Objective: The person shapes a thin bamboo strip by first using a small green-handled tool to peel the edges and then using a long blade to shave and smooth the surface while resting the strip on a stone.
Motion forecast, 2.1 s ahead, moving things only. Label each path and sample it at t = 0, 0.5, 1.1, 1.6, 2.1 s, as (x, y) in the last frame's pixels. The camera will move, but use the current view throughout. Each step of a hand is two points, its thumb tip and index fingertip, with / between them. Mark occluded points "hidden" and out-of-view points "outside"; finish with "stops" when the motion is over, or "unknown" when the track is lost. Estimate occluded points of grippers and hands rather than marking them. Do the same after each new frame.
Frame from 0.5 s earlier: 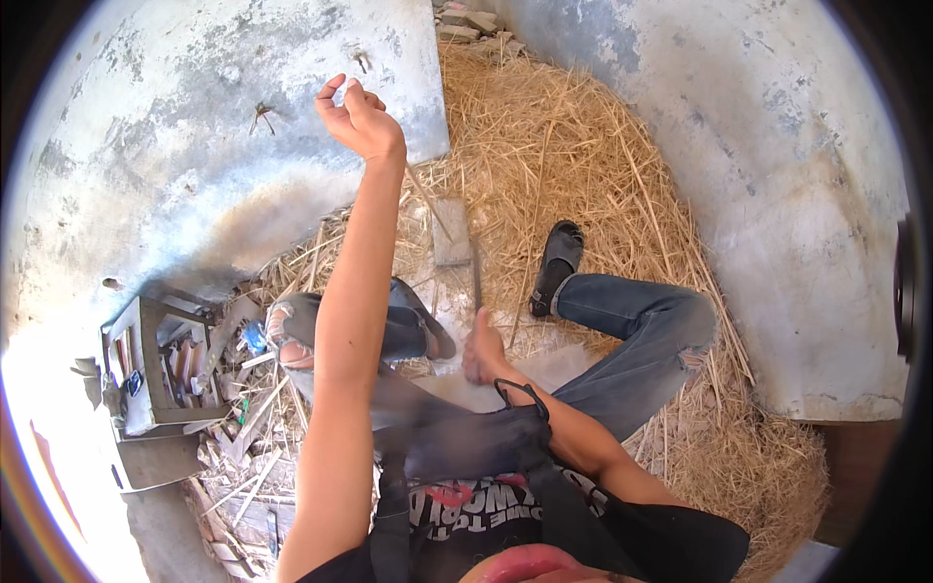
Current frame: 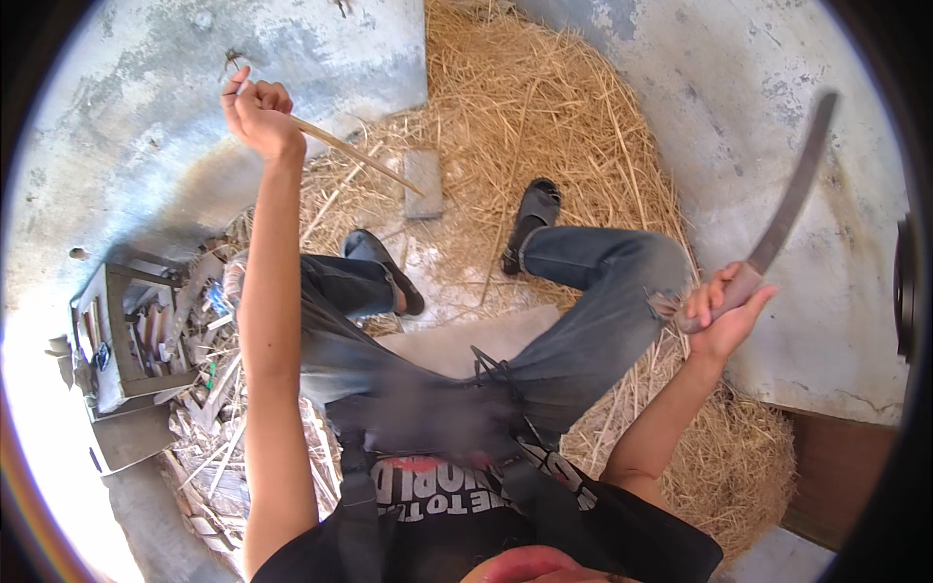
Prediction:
thin bamboo strip: (347, 149) (342, 181) (365, 201) (390, 205) (380, 203)
long curved metal blade: (787, 213) (657, 326) (677, 415) (683, 470) (683, 470)
left hand: (248, 85)/(249, 72) (242, 145)/(247, 121) (252, 189)/(261, 154) (266, 192)/(279, 155) (256, 196)/(268, 160)
right hand: (771, 288)/(723, 274) (656, 349)/(638, 360) (672, 450)/(653, 456) (659, 432)/(665, 439) (613, 368)/(621, 373)

